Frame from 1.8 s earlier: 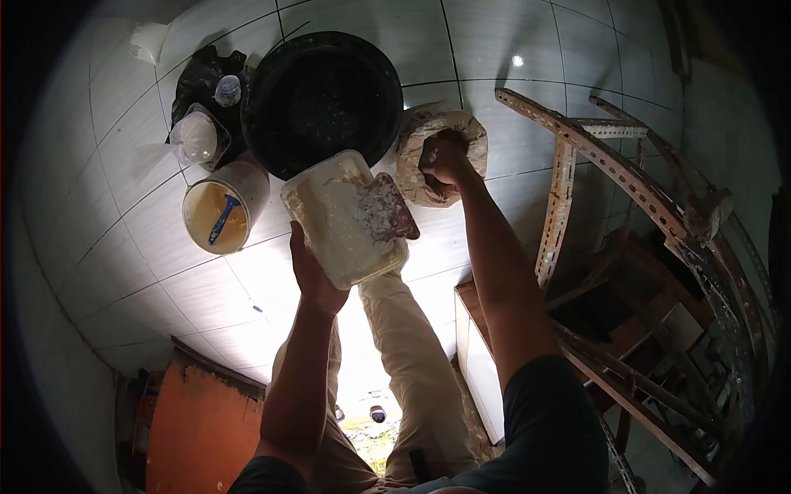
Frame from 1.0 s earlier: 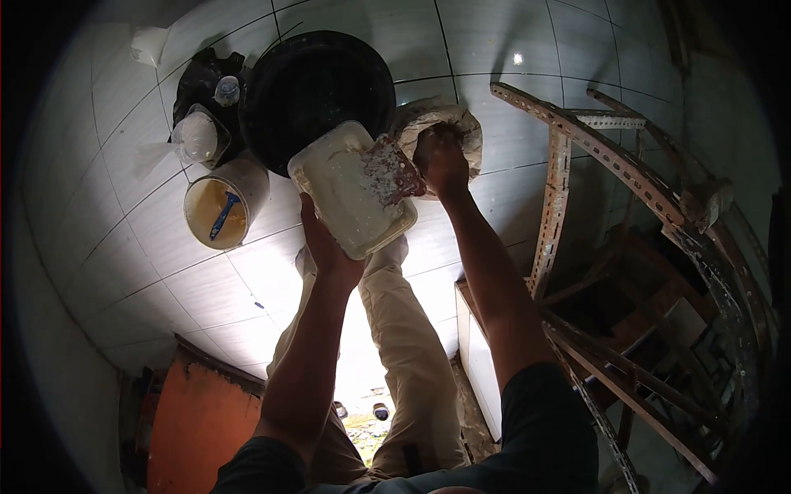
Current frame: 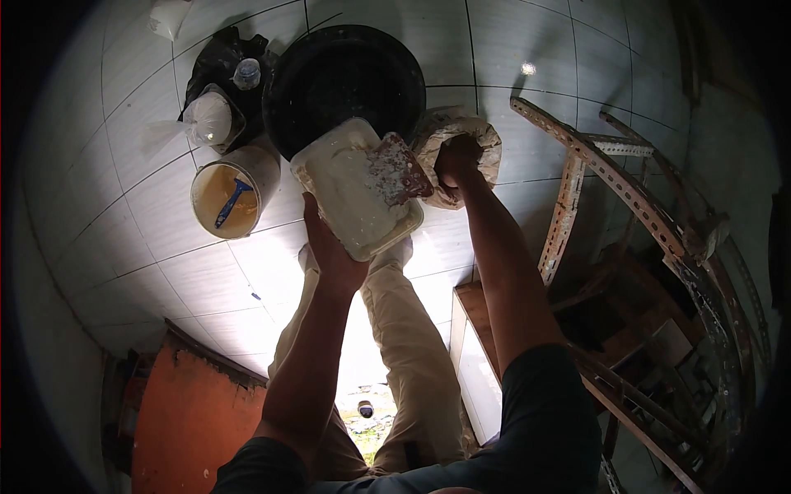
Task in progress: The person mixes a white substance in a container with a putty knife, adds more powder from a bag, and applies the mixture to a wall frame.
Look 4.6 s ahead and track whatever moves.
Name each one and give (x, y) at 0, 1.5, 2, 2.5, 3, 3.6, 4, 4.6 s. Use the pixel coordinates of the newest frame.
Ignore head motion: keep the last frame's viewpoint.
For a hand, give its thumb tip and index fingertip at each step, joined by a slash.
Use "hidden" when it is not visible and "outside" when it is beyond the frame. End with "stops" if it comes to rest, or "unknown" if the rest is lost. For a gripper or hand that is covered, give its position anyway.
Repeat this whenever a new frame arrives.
rectangular plastic container: (356, 189) (391, 181) (384, 184) (392, 186) (378, 179) hidden hidden outside
wide putty knife: (398, 172) (456, 162) (442, 169) (450, 169) (439, 172) hidden hidden hidden
small plastic scoop cup: hidden (434, 217) (507, 233) (476, 232) (461, 166) hidden hidden hidden
left hand: (305, 197)/(344, 176) (351, 186)/(390, 167) (337, 186)/(375, 167) (345, 185)/(384, 167) (316, 179)/(368, 160) unknown
right hand: (445, 167)/(451, 153) (415, 242)/(464, 214) (456, 244)/(528, 230) (445, 245)/(516, 231) (483, 182)/(499, 174) unknown

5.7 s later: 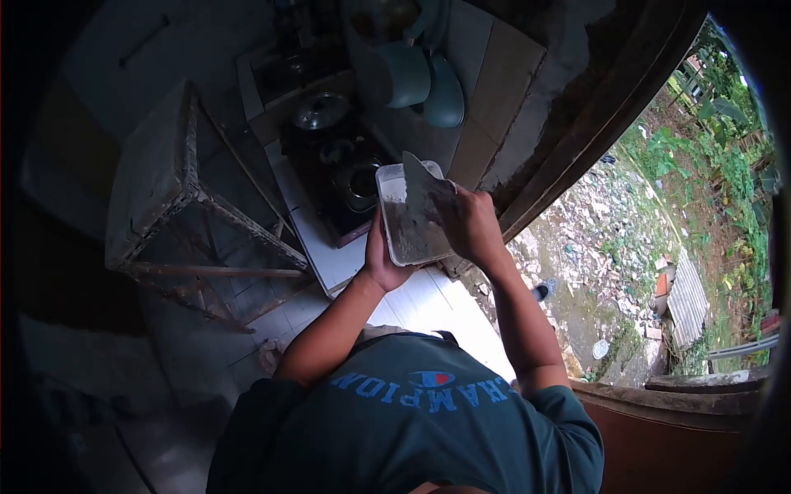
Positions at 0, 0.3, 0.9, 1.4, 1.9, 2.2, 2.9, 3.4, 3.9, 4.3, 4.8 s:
rectangular plastic container: (413, 215) (389, 181) (376, 157) (356, 150) (362, 176) (367, 190) (373, 187) (373, 188) (376, 192) (376, 190) (369, 191)
wide putty knife: (425, 191) (405, 172) (378, 152) (365, 163) (383, 158) (367, 166) (386, 184) (383, 185) (395, 219) (389, 220) (387, 188)
left hand: (379, 202)/(422, 195) (358, 172)/(400, 163) (354, 153)/(388, 143) (362, 184)/(364, 136) (342, 155)/(375, 161) (349, 165)/(380, 173) (354, 162)/(388, 176) (353, 167)/(391, 178) (358, 172)/(394, 182) (357, 173)/(390, 178) (352, 182)/(386, 183)
right hand: (438, 207)/(440, 203) (414, 186)/(416, 183) (391, 164)/(396, 163) (372, 173)/(376, 170) (387, 173)/(389, 157) (375, 179)/(373, 165) (393, 198)/(393, 188) (387, 199)/(390, 200) (398, 216)/(395, 234) (390, 218)/(379, 229) (385, 205)/(391, 193)

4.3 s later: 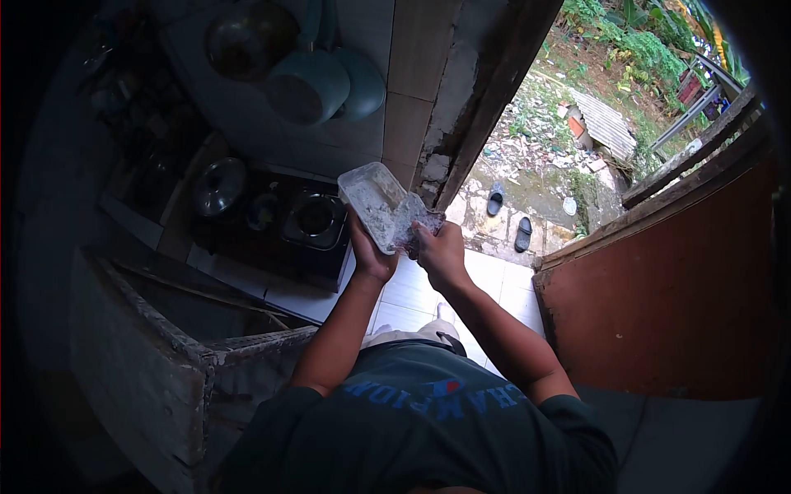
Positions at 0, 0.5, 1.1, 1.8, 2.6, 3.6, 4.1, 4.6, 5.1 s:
rectangular plastic container: (377, 207) (386, 211) (386, 210) (402, 221) (404, 215) (394, 208) (379, 204) (369, 197) (387, 206)
wide putty knife: (417, 224) (413, 193) (386, 226) (404, 210) (410, 226) (407, 193) (424, 208) (413, 225) (401, 190)
left hand: (348, 205)/(379, 188) (365, 214)/(393, 193) (355, 212)/(396, 194) (397, 241)/(406, 200) (365, 211)/(406, 197) (351, 200)/(395, 187) (346, 197)/(382, 182) (337, 201)/(363, 182) (346, 207)/(390, 186)
right hand: (415, 221)/(414, 237) (424, 209)/(420, 196) (413, 231)/(400, 223) (422, 212)/(412, 206) (427, 217)/(409, 216) (440, 203)/(428, 201) (436, 216)/(434, 220) (410, 232)/(407, 238) (423, 202)/(414, 193)

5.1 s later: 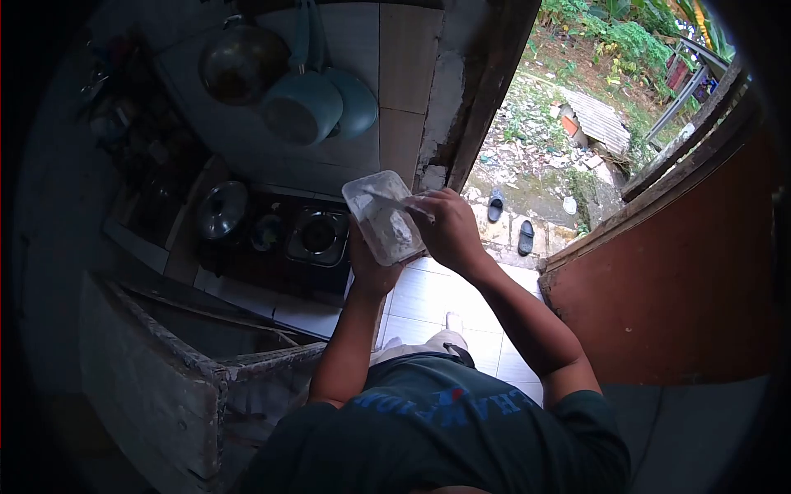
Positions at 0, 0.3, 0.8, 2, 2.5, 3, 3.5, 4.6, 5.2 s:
rectangular plastic container: (386, 219) (384, 217) (390, 219) (390, 213) (393, 215) (371, 218) (364, 216) (355, 216) (363, 205)
wide putty knife: (398, 203) (407, 221) (402, 210) (385, 215) (397, 197) (419, 230) (394, 221) (390, 254) (415, 214)
left hand: (346, 223)/(387, 199) (392, 240)/(391, 205) (398, 247)/(394, 204) (355, 212)/(396, 198) (354, 211)/(396, 198) (340, 221)/(372, 199) (344, 234)/(362, 205) (322, 212)/(358, 195) (340, 212)/(370, 188)
right hand: (419, 213)/(411, 204) (426, 221)/(418, 215) (424, 215)/(412, 208) (414, 217)/(403, 209) (428, 204)/(418, 198) (422, 235)/(422, 243) (394, 227)/(390, 232) (421, 266)/(408, 251) (435, 194)/(426, 204)

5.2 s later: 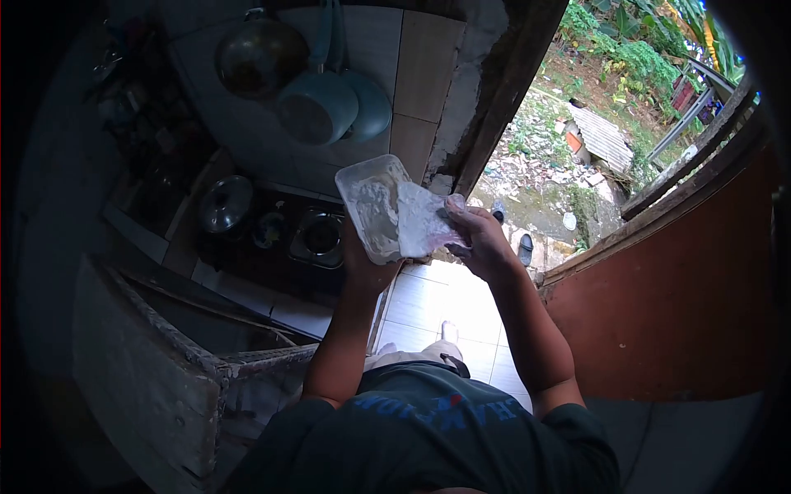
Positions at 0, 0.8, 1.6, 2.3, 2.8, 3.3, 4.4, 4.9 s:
rectangular plastic container: (377, 209) (393, 215) (398, 228) (394, 212) (399, 224) (401, 232) (407, 218) (430, 188)
wide putty knife: (429, 221) (442, 197) (478, 163) (445, 222) (445, 223) (423, 208) (400, 239) (418, 192)
left hand: (355, 214)/(385, 193) (360, 235)/(394, 193) (366, 234)/(394, 208) (361, 206)/(397, 191) (370, 222)/(399, 207) (364, 223)/(407, 210) (394, 224)/(410, 205) (411, 193)/(428, 175)
right hand: (450, 203)/(440, 212) (457, 186)/(446, 194) (495, 168)/(483, 168) (453, 232)/(452, 235) (454, 227)/(449, 234) (439, 220)/(433, 207) (432, 231)/(414, 224) (454, 201)/(437, 191)

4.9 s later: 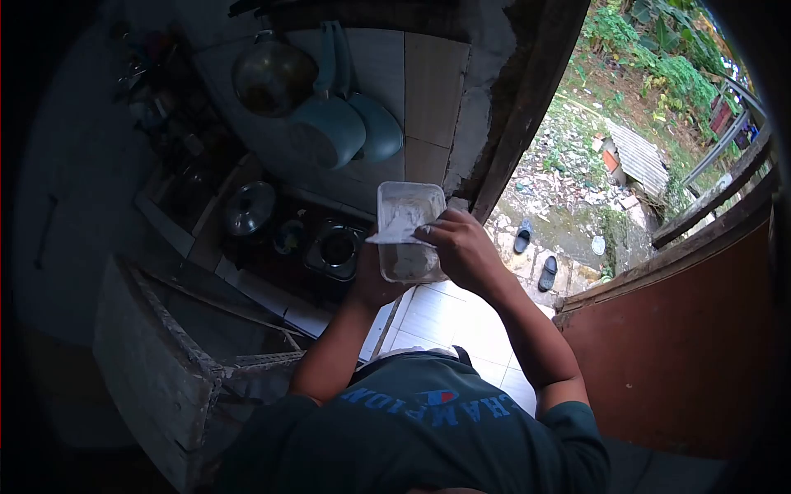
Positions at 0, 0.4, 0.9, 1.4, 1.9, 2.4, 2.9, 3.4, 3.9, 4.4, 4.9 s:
rectangular plastic container: (412, 232) (415, 233) (409, 234) (391, 226) (377, 233) (395, 248) (395, 251) (394, 253) (381, 247) (385, 239) (386, 234)
wide putty knife: (400, 235) (425, 197) (427, 213) (439, 235) (417, 257) (412, 228) (402, 229) (399, 255) (392, 260) (405, 263) (425, 245)
left hand: (390, 237)/(413, 217) (379, 221)/(414, 213) (374, 227)/(410, 216) (362, 220)/(394, 208) (352, 233)/(377, 215) (364, 242)/(399, 230) (359, 245)/(397, 232) (360, 251)/(394, 235) (355, 255)/(384, 230) (353, 243)/(386, 222) (357, 228)/(387, 215)
right hand: (437, 246)/(420, 235) (452, 216)/(437, 202) (450, 228)/(439, 216) (452, 247)/(452, 246) (418, 260)/(416, 267) (428, 251)/(425, 241) (426, 246)/(414, 232) (426, 260)/(410, 251) (417, 265)/(403, 254) (431, 271)/(421, 261) (435, 258)/(439, 258)

